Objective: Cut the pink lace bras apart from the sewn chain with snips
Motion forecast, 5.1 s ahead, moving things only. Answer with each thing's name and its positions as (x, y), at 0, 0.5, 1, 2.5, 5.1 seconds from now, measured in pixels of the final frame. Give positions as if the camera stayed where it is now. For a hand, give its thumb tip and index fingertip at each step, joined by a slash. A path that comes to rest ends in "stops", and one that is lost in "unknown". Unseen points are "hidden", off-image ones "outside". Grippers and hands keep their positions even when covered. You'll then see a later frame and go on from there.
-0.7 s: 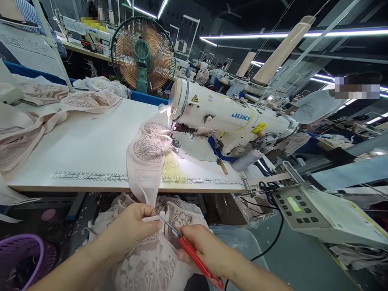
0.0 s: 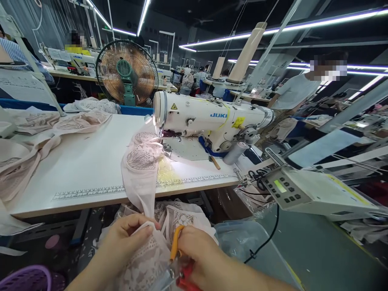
red and orange handled scissors: (175, 270) (183, 233) (183, 230) (215, 221) (176, 241)
pink lace bra: (149, 260) (155, 274) (156, 271) (177, 235) (170, 231)
left hand: (153, 225)/(157, 229) (153, 239)/(156, 245) (154, 237)/(158, 242) (111, 190)/(115, 187) unknown
right hand: (181, 267)/(189, 264) (188, 239)/(196, 237) (188, 239)/(198, 235) (214, 225)/(221, 226) (190, 262)/(196, 249)

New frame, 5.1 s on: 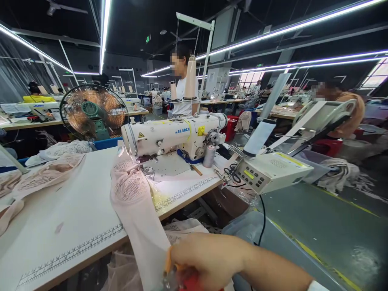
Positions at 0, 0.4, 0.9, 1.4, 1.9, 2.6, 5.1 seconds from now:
red and orange handled scissors: (172, 276) (152, 245) (143, 250) (141, 241) (135, 243) (141, 248) (218, 231)
pink lace bra: (167, 267) outside outside outside outside outside (185, 289)
right hand: outside/(191, 276) (164, 254)/(169, 245) (159, 257)/(160, 245) (156, 246)/(160, 238) (150, 253)/(155, 243) (156, 258)/(159, 242) (203, 241)/(217, 250)

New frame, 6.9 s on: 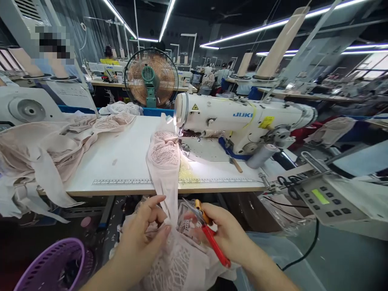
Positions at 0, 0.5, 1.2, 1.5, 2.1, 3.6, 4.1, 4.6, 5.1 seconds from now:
red and orange handled scissors: (204, 225) (183, 204) (180, 213) (179, 209) (183, 233) (199, 255) (204, 237) (202, 237) (201, 238)
pink lace bra: (177, 263) (179, 258) (169, 251) (167, 248) (154, 254) (172, 256) (175, 257) (172, 258) (169, 256)
left hand: (162, 222)/(162, 198) (166, 224)/(166, 209) (171, 221)/(161, 230) (173, 224)/(163, 231) (152, 211)/(147, 220) (161, 209)/(158, 211) (179, 220)/(172, 230) (178, 221)/(171, 230) (179, 223)/(170, 228)
right hand: (188, 228)/(194, 225) (164, 219)/(180, 210) (167, 221)/(175, 219) (162, 219)/(175, 218) (178, 245)/(177, 234) (194, 264)/(209, 259) (197, 260)/(214, 242) (196, 263)/(213, 244) (196, 260)/(214, 247)

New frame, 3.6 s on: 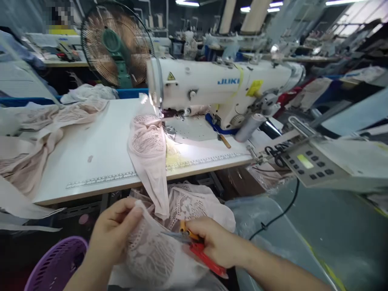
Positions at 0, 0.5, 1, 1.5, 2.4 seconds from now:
red and orange handled scissors: (190, 241) (194, 222) (192, 222) (191, 223) (177, 232)
left hand: (143, 207)/(140, 209) (162, 216)/(157, 227) (162, 216)/(156, 226) (163, 219)/(155, 225) (149, 226)/(147, 233)
right hand: (185, 252)/(199, 243) (188, 246)/(203, 224) (187, 250)/(203, 227) (187, 246)/(204, 229) (170, 246)/(174, 231)

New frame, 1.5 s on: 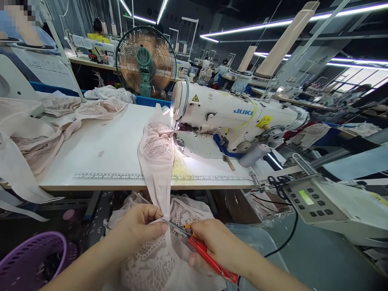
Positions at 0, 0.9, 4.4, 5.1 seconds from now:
red and orange handled scissors: (192, 238) (178, 244) (241, 259) (252, 289)
pink lace bra: (159, 263) (158, 265) (157, 260) (203, 286)
left hand: (172, 226)/(161, 231) (158, 230)/(155, 236) (97, 224)/(89, 225) unknown
right hand: (186, 261)/(205, 247) (169, 257)/(176, 242) (223, 252)/(225, 257) (237, 285)/(250, 285)

